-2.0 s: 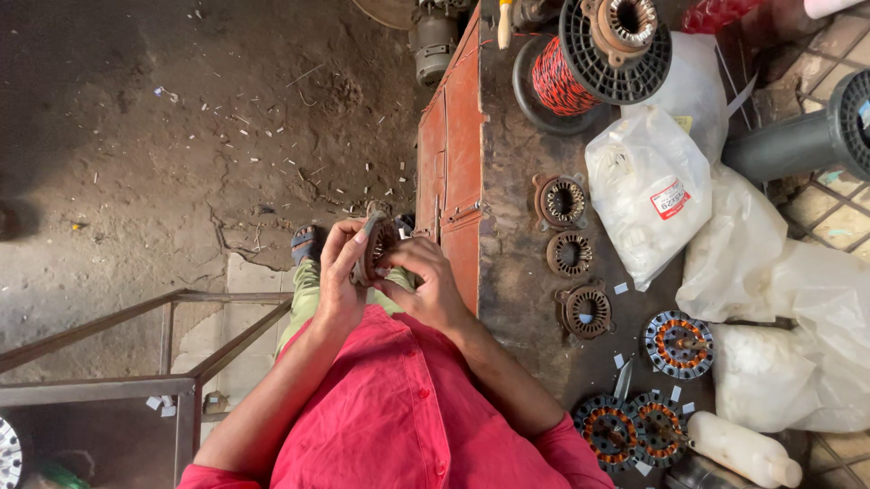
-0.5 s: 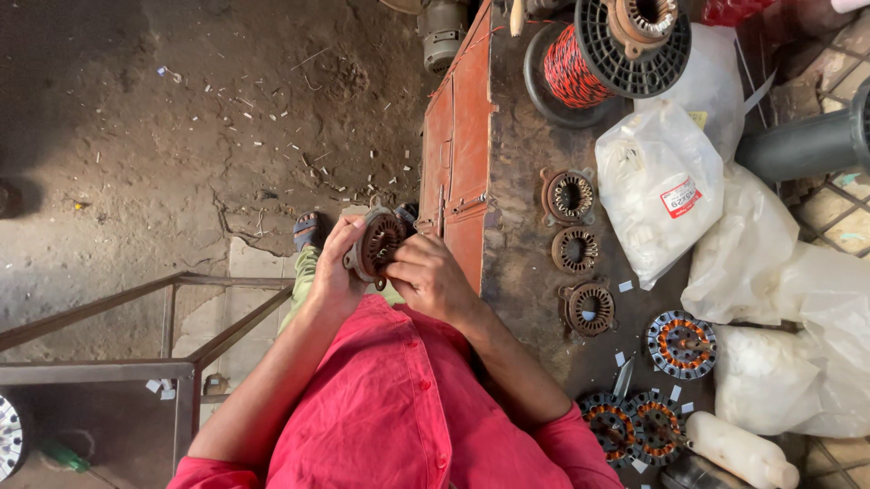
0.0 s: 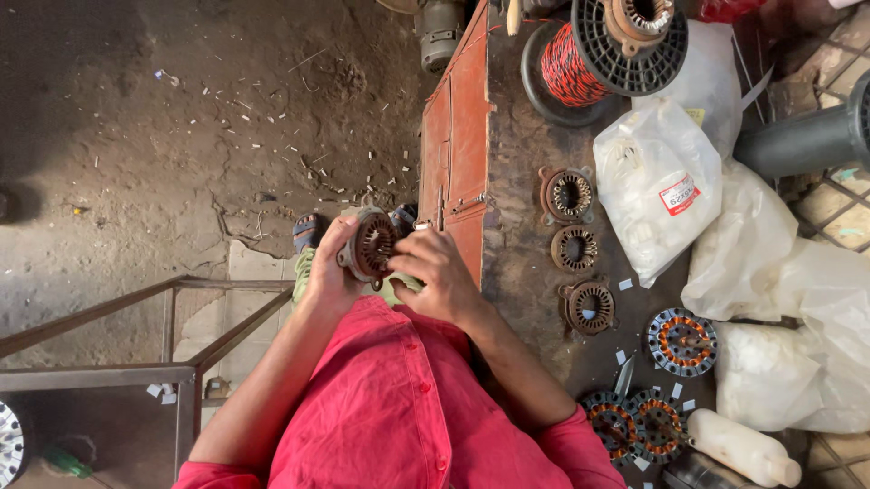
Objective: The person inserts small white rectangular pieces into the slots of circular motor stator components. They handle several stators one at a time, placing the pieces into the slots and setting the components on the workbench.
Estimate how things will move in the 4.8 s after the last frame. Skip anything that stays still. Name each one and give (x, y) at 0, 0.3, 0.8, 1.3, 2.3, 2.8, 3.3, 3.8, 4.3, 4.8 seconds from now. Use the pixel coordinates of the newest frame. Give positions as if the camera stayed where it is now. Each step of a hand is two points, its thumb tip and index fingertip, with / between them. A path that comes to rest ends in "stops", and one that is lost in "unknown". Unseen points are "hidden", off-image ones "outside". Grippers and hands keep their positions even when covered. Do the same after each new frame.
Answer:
left hand: (346, 220)/(357, 219) (353, 222)/(361, 226) (356, 225)/(373, 229) (355, 227)/(366, 231) (358, 239)/(365, 232) (379, 266)/(377, 242) (374, 268)/(372, 242) (359, 264)/(357, 238) stops
right hand: (399, 280)/(396, 266) (398, 279)/(398, 274) (396, 290)/(393, 280) (398, 287)/(394, 281) (401, 270)/(402, 267) (396, 258)/(400, 254) (401, 257)/(401, 252) (406, 256)/(409, 253) (391, 251)/(393, 245) (385, 263)/(388, 258)

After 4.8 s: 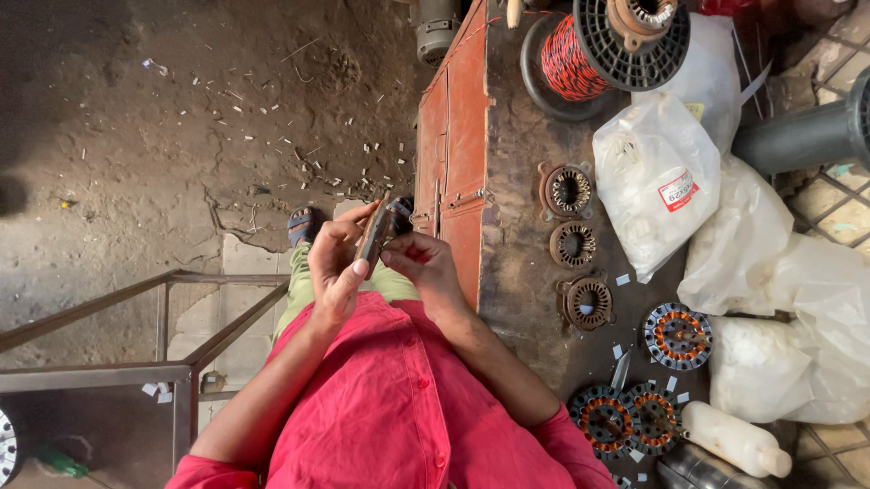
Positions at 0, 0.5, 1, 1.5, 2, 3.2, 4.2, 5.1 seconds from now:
rusty stator with pale flanged housing: (374, 236) (383, 228) (602, 230) (521, 173) (544, 126) (528, 134) stops
rusty stator with brown flanged housing: (567, 190) (567, 190) (567, 190) (567, 190) (567, 190) (557, 179) (420, 206) (369, 219)
left hand: (360, 261)/(359, 236) (365, 231)/(366, 216) (487, 237)/(487, 187) (504, 273)/(517, 229) (502, 282)/(514, 233) (484, 297)/(490, 235) (420, 211)/(425, 169) (353, 214)/(363, 178)
right hand: (385, 258)/(388, 252) (407, 282)/(417, 239) (547, 260)/(576, 242) (501, 212)/(507, 183) (511, 172)/(536, 131) (522, 207)/(554, 187) (435, 238)/(435, 219) (385, 226)/(387, 202)

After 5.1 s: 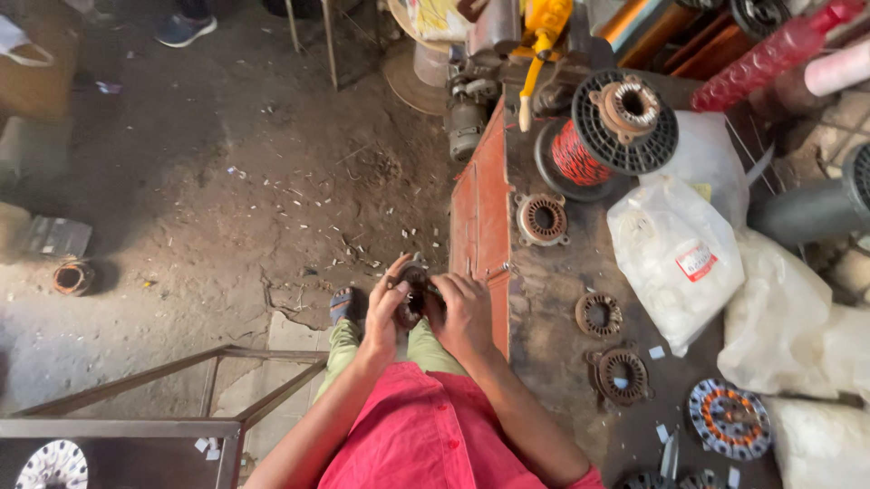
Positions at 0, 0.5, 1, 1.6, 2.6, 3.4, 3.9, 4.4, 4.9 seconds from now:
rusty stator with brown flanged housing: (412, 295) (419, 306) (418, 301) (399, 289) (435, 306) (388, 296) (395, 298) (402, 296) (403, 295)
left hand: (402, 288)/(411, 258) (415, 300)/(427, 272) (416, 298)/(420, 270) (406, 298)/(405, 260) (437, 328)/(431, 277) (367, 293)/(384, 260) (372, 287)/(398, 260) (378, 282)/(402, 265) (383, 284)/(401, 266)
right hand: (430, 298)/(433, 277) (426, 303)/(434, 300) (430, 305)/(445, 292) (445, 296)/(455, 298) (438, 315)/(433, 316) (433, 310)/(429, 287) (408, 325)/(406, 313) (398, 329)/(403, 312) (403, 319)/(411, 310)

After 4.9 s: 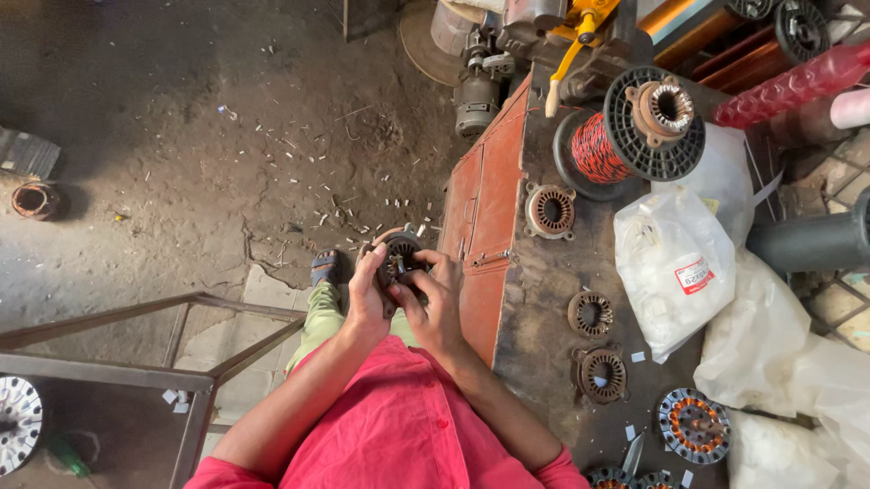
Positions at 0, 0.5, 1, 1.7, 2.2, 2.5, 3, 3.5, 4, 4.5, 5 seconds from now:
rusty stator with brown flanged housing: (397, 265) (399, 268) (402, 267) (397, 273) (397, 271) (399, 270) (393, 271) (397, 271) (462, 279) (460, 286) (437, 279)
left hand: (377, 250)/(398, 234) (379, 251)/(400, 235) (381, 253)/(401, 236) (382, 259)/(391, 237) (393, 266)/(393, 237) (401, 271)/(397, 237) (351, 248)/(396, 233) (356, 246)/(404, 235) (468, 277)/(477, 261) (475, 284)/(479, 270) (438, 282)/(447, 257)
right hand: (395, 289)/(404, 281) (399, 280)/(404, 274) (402, 280)/(407, 282) (394, 277)/(405, 291) (407, 278)/(409, 283) (414, 271)/(414, 277) (426, 288)/(431, 254) (436, 286)/(428, 273) (540, 303)/(538, 294) (539, 330)/(543, 319) (509, 294)/(493, 279)

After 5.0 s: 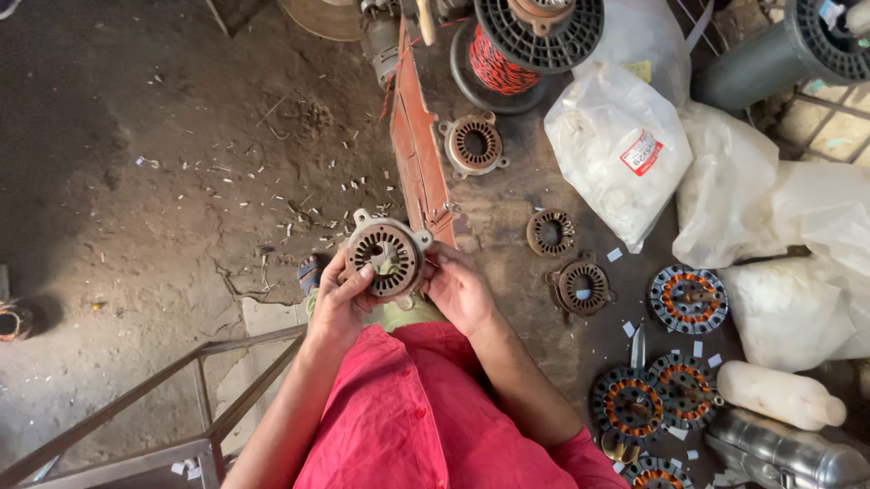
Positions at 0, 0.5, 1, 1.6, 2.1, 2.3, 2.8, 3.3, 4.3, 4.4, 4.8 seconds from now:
rusty stator with brown flanged housing: (386, 258) (329, 278) (310, 300) (422, 240) (507, 130) (489, 146) stops
small round rusty stator core: (551, 232) (551, 232) (551, 232) (551, 232) (551, 232) (557, 227) (500, 180) (426, 234) (346, 260) stops
left hand: (366, 271)/(369, 240) (305, 284)/(326, 255) (306, 303)/(331, 263) (364, 273)/(371, 256) (380, 272)/(383, 262) (387, 278)/(391, 267) (386, 286)/(389, 271) (391, 272)/(393, 236) (322, 262)/(320, 227) (324, 261)/(325, 225) (328, 258)/(332, 224)
right hand: (442, 254)/(421, 245) (372, 265)/(368, 254) (333, 317)/(333, 302) (425, 260)/(429, 230) (494, 178)/(524, 145) (538, 240)/(564, 229) (496, 207)/(507, 193) (467, 239)/(436, 227) (371, 264)/(369, 250) (361, 278)/(355, 262) (354, 278)/(356, 268)

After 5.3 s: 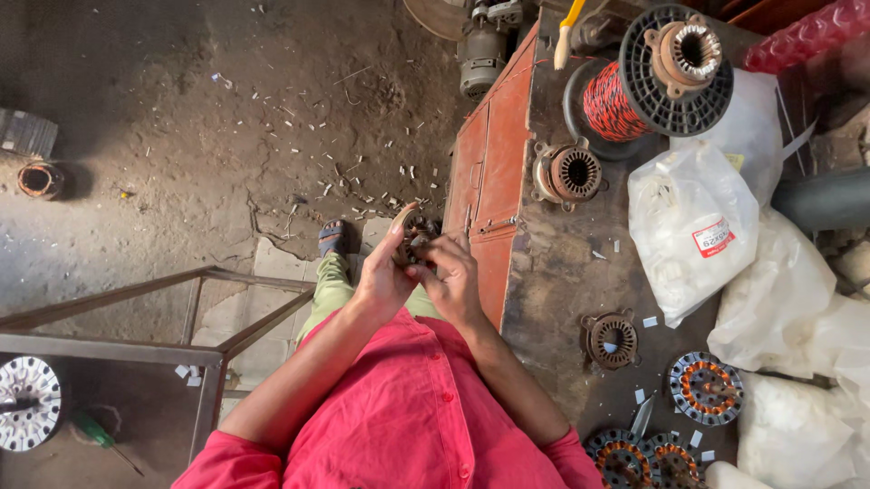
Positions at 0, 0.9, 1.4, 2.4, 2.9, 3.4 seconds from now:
small round rusty stator core: (412, 239) (441, 266) (440, 245) (410, 253) stops
left hand: (397, 231)/(412, 207) (421, 243)/(408, 205) (432, 264)/(415, 211) (387, 251)/(407, 217) (374, 246)/(396, 214) (386, 254)/(407, 216)
right hand: (406, 270)/(413, 252) (429, 268)/(429, 266) (447, 266)/(441, 265) (415, 281)/(417, 275) (428, 273)/(422, 259) (420, 245)/(426, 235)

